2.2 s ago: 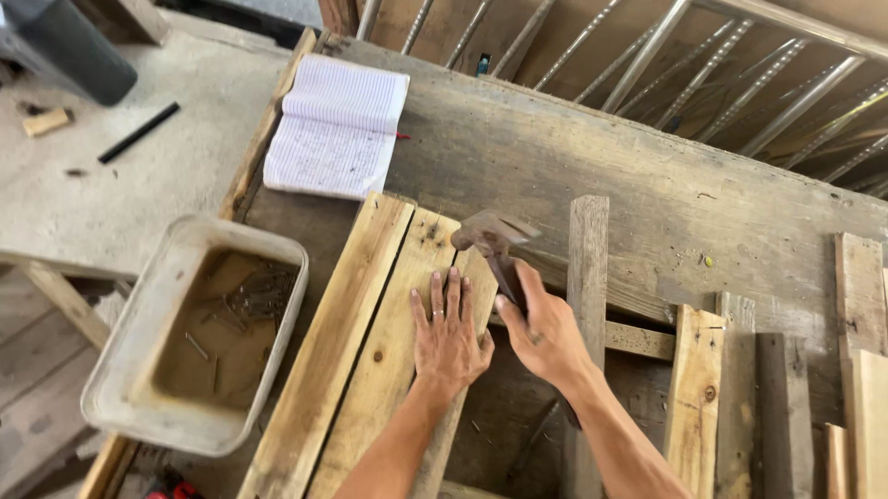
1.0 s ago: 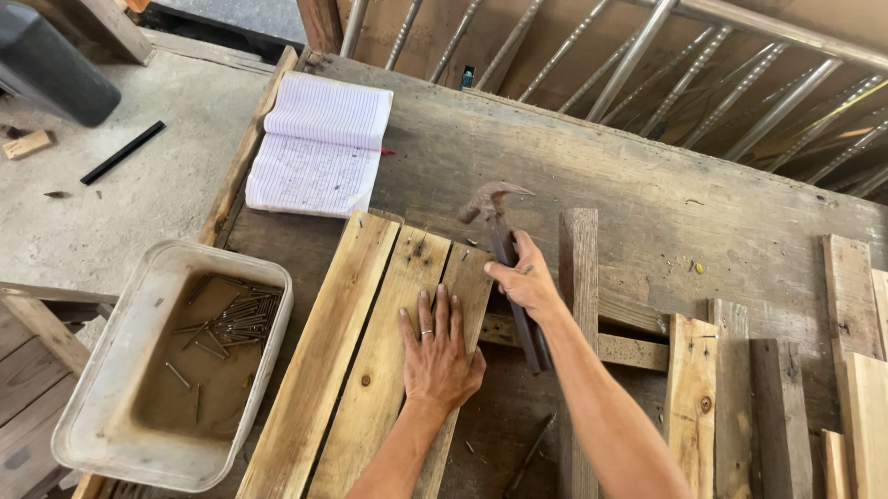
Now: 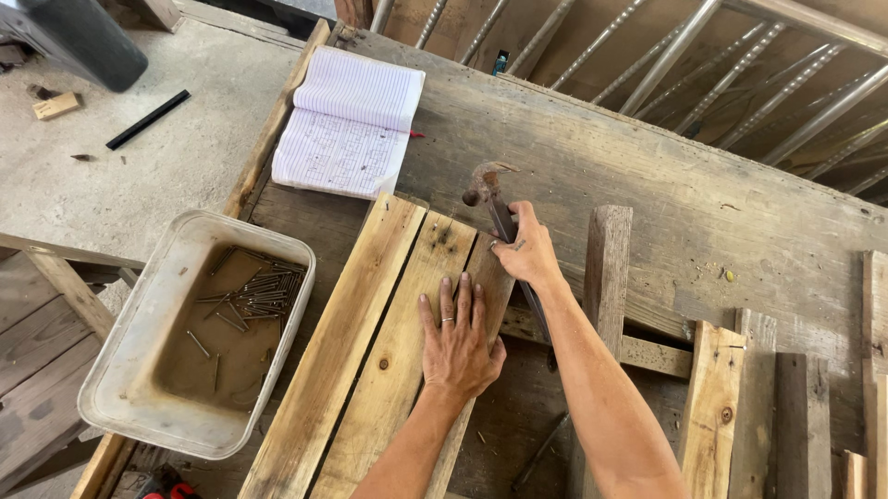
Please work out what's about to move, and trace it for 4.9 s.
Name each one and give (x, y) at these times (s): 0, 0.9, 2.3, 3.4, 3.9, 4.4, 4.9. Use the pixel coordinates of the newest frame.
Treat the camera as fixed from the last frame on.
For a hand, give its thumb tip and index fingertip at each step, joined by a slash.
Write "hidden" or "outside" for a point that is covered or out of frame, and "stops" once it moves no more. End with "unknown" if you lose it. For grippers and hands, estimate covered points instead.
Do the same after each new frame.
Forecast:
claw hammer: (505, 229) (562, 268) (531, 285) outside outside outside outside
left hand: (497, 341)/(475, 285) (498, 337)/(475, 282) (498, 329)/(477, 274) (216, 332)/(200, 314) outside outside outside
right hand: (497, 243)/(509, 207) (539, 292)/(559, 270) (523, 294)/(549, 264) outside outside outside outside

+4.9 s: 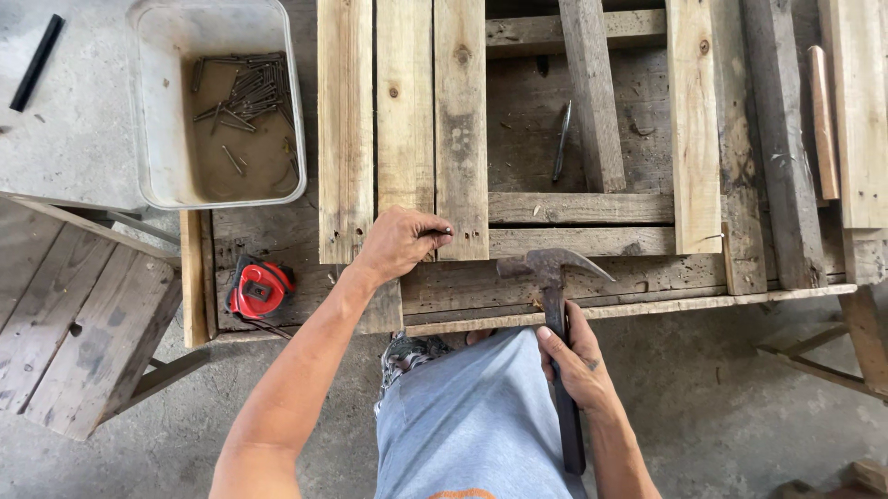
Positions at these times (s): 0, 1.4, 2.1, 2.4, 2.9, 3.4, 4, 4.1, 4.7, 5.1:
claw hammer: (556, 326) (634, 337) (516, 275) (664, 319) (622, 332) (500, 265) (748, 308) (766, 294) (773, 244) (782, 228)
weathered grey-brown wooden beam: (590, 69) (590, 69) (590, 69) (590, 69) (590, 69) (590, 69) (590, 69) (573, 39) (410, 47) (319, 80)
left hand: (450, 242)/(450, 229) (471, 207)/(480, 168) (474, 206)/(482, 166) (473, 207)/(481, 168) (473, 208)/(480, 167) (462, 205)/(469, 164) (595, 102)/(544, 79) (619, 89)/(552, 69) (434, 143)/(368, 100) (361, 172)/(291, 131)
right hand: (541, 327)/(543, 307) (580, 370)/(604, 341) (521, 306)/(537, 290) (563, 315)/(574, 297) (538, 304)/(539, 309) (497, 299)/(506, 283) (683, 306)/(682, 299) (702, 287)/(703, 287) (700, 248)/(725, 229) (655, 192)/(700, 161)

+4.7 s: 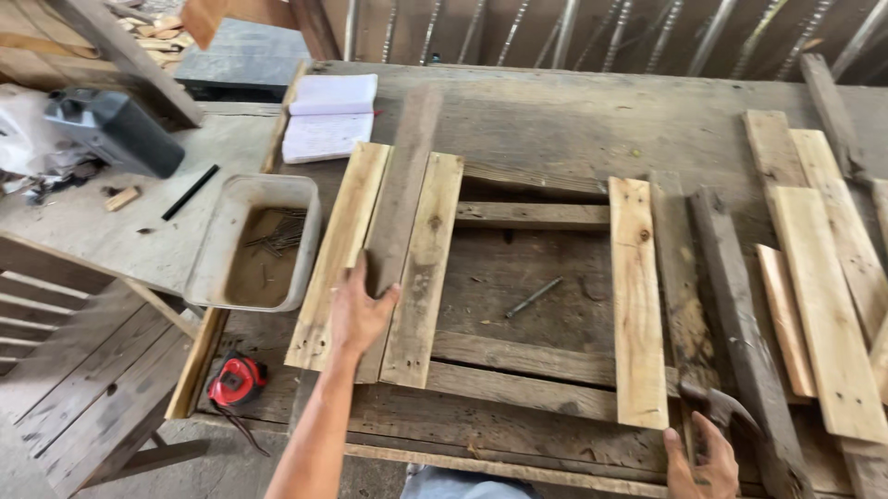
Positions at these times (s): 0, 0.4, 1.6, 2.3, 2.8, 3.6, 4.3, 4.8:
weathered grey-brown wooden beam: (395, 222) (336, 234) (330, 257) (297, 245) (247, 233) (245, 246) stops
left hand: (400, 289)/(359, 253) (351, 303)/(307, 267) (342, 320)/(301, 303) (309, 312)/(259, 290) (278, 293)/(239, 270) (335, 310)/(305, 311) (332, 324)/(315, 315) (330, 317)/(318, 308)
right hand: (669, 428)/(698, 412) (622, 361)/(669, 337) (618, 355)/(677, 326) (624, 350)/(674, 326) (625, 356)/(679, 329) (627, 350)/(677, 339) (566, 361)/(602, 314) (478, 427)/(488, 357)

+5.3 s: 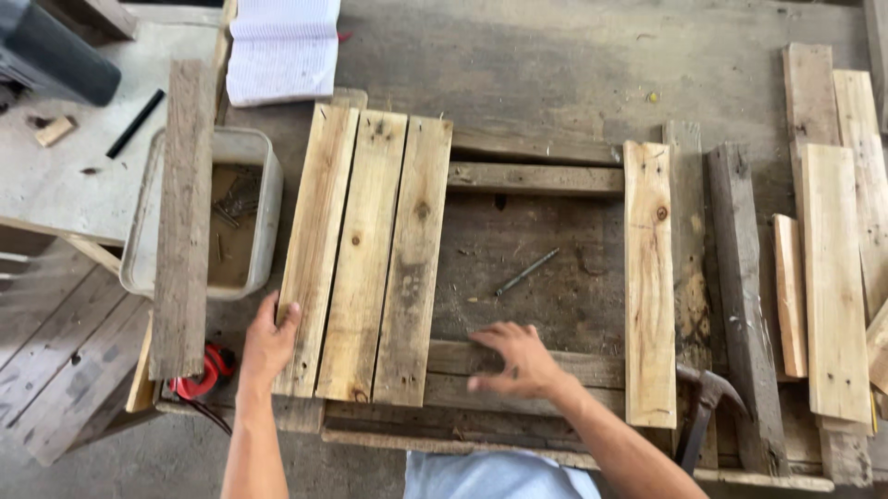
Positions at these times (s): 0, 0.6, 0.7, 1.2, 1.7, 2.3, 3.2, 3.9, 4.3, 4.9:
claw hammer: (701, 416) (701, 416) (701, 416) (701, 416) (701, 416) (701, 416) (701, 416) (701, 416) (707, 443) (805, 431)
wooden frame with nailed pale planks: (400, 252) (403, 259) (402, 261) (406, 262) (408, 261) (419, 259) (401, 251) (388, 256) (382, 258) (391, 255)
left hand: (297, 306)/(281, 292) (299, 311)/(291, 311) (299, 312)/(288, 312) (303, 319)/(282, 311) (305, 323)/(292, 310) (311, 327)/(306, 312) unknown
right hand: (473, 377)/(476, 316) (491, 193)/(500, 127) (491, 193)/(501, 129) (487, 189)/(507, 129) (431, 253)/(446, 235) (444, 252)/(456, 234) (642, 322)/(678, 317) (700, 368)/(715, 349) (672, 474)/(701, 448) (753, 450)/(794, 427)

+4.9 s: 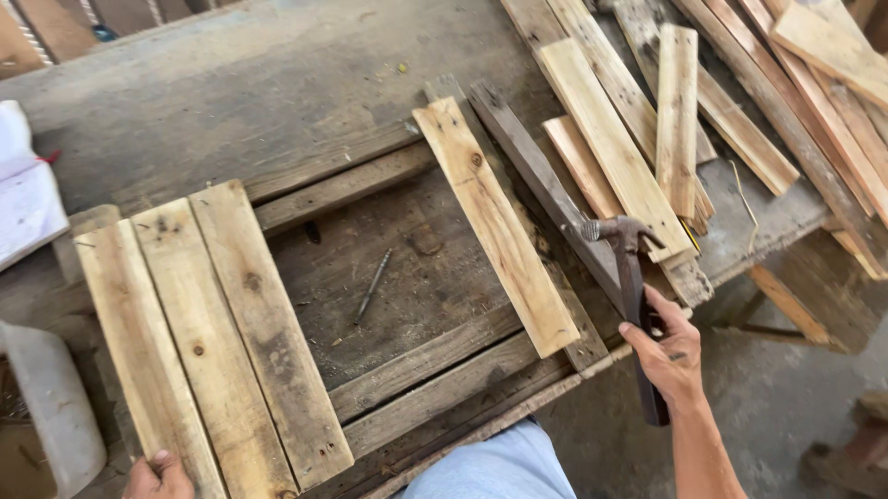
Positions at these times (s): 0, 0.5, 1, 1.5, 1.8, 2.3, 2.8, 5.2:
claw hammer: (633, 291) (371, 255) (361, 267) stops
wooden frame with nailed pale planks: (250, 335) (266, 332) (258, 338) (266, 327) (289, 317) (289, 301) (285, 309) (277, 307)
left hand: (163, 433)/(162, 446) (170, 444)/(163, 450) (159, 441)/(160, 459) (172, 437)/(165, 453) (210, 417)/(206, 425) (183, 431)/(168, 423) (215, 486)/(185, 451) unknown
right hand: (619, 323)/(637, 286) (403, 286)/(392, 250) (428, 372)/(444, 336) (477, 291)/(496, 264) (532, 251)/(553, 235) (525, 212)/(552, 196) (532, 219)/(579, 192) (610, 252)/(631, 213)

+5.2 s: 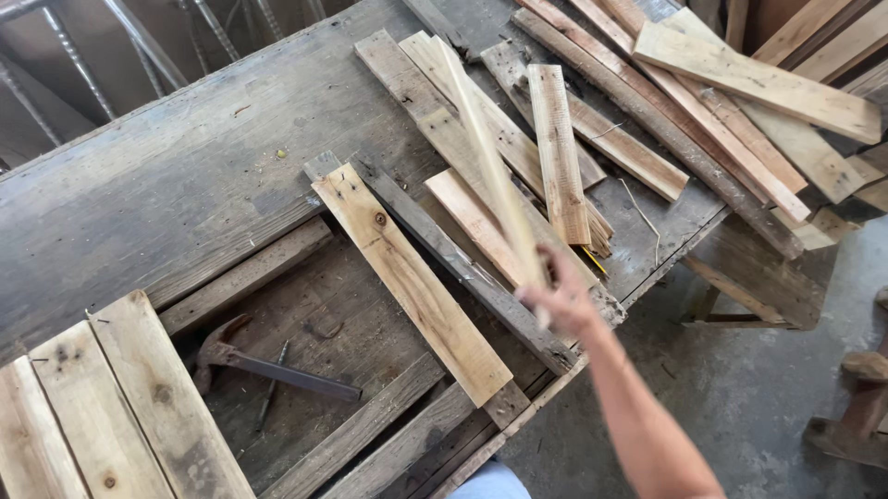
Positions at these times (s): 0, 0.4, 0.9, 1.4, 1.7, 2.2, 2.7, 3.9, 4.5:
wooden frame with nailed pale planks: (146, 416) (146, 416) (146, 416) (146, 416) (146, 416) (182, 434) (200, 418) (212, 418) (221, 399)
smooth pale wooden plank: (493, 180) (270, 304) (163, 497) outside outside outside outside outside outside
right hand: (516, 299)/(536, 250) (393, 484)/(403, 389) (486, 270)/(489, 253) (488, 263)/(495, 246) (414, 321)/(416, 296) (224, 292)/(167, 248) (237, 281)/(197, 248) unknown

